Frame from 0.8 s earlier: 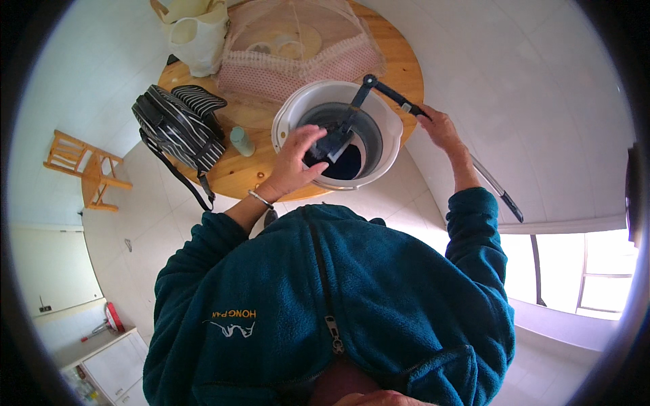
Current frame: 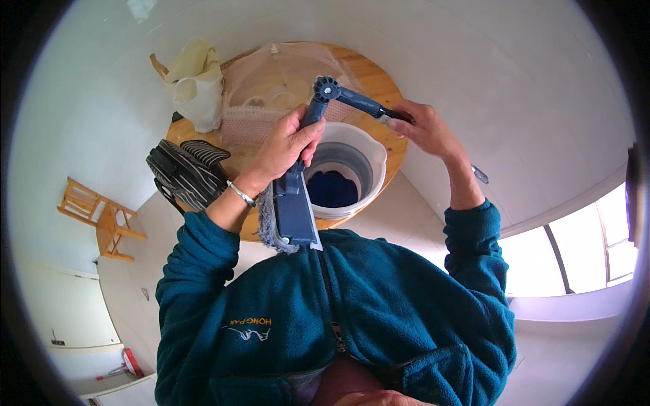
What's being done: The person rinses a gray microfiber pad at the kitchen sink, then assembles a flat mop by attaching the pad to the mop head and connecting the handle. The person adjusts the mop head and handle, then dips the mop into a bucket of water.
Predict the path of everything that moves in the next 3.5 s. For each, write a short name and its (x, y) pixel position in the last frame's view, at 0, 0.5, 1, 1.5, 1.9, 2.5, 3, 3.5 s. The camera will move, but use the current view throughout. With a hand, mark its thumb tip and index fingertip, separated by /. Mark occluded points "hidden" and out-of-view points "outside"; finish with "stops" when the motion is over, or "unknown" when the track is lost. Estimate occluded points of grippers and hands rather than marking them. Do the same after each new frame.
blue flat mop with gray pad and hinged metal handle: (326, 89) (323, 92) (323, 96) (350, 101) (371, 140) (361, 178) (345, 153) (349, 152)
left hand: (323, 123)/(316, 132) (323, 108)/(323, 116) (318, 101)/(326, 104) (348, 114)/(351, 98) (376, 164)/(377, 77) (364, 214)/(389, 111) (348, 182)/(353, 86) (351, 178)/(354, 81)
right hand: (390, 123)/(386, 114) (381, 120)/(368, 128) (372, 134)/(362, 139) (386, 100)/(360, 118) (366, 96)/(369, 128) (367, 146)/(336, 158) (372, 139)/(347, 124) (357, 138)/(342, 130)

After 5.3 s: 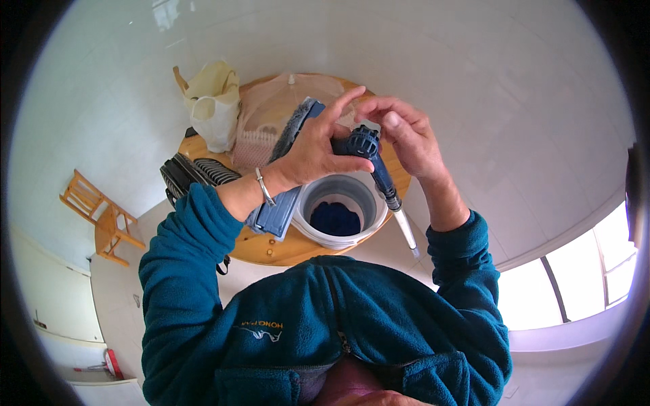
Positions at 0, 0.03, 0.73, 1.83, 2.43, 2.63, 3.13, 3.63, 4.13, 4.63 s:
blue flat mop with gray pad and hinged metal handle: (364, 143) (364, 143) (342, 110) (323, 170) (325, 160) (332, 131) (333, 90) (327, 120) (327, 115) (339, 105)
left hand: (370, 170)/(361, 91) (369, 171)/(361, 92) (355, 134)/(342, 121) (312, 182)/(304, 166) (313, 168)/(309, 164) (315, 142)/(316, 136) (331, 115)/(332, 105) (342, 140)/(351, 129) (331, 144)/(329, 137) (339, 132)/(335, 134)
right hand: (380, 122)/(365, 111) (376, 123)/(361, 113) (375, 194)/(379, 189) (403, 202)/(397, 184) (390, 184)/(387, 171) (390, 176)/(391, 161) (374, 170)/(382, 146) (374, 190)/(378, 162) (380, 188)/(382, 157) (380, 186)/(385, 155)

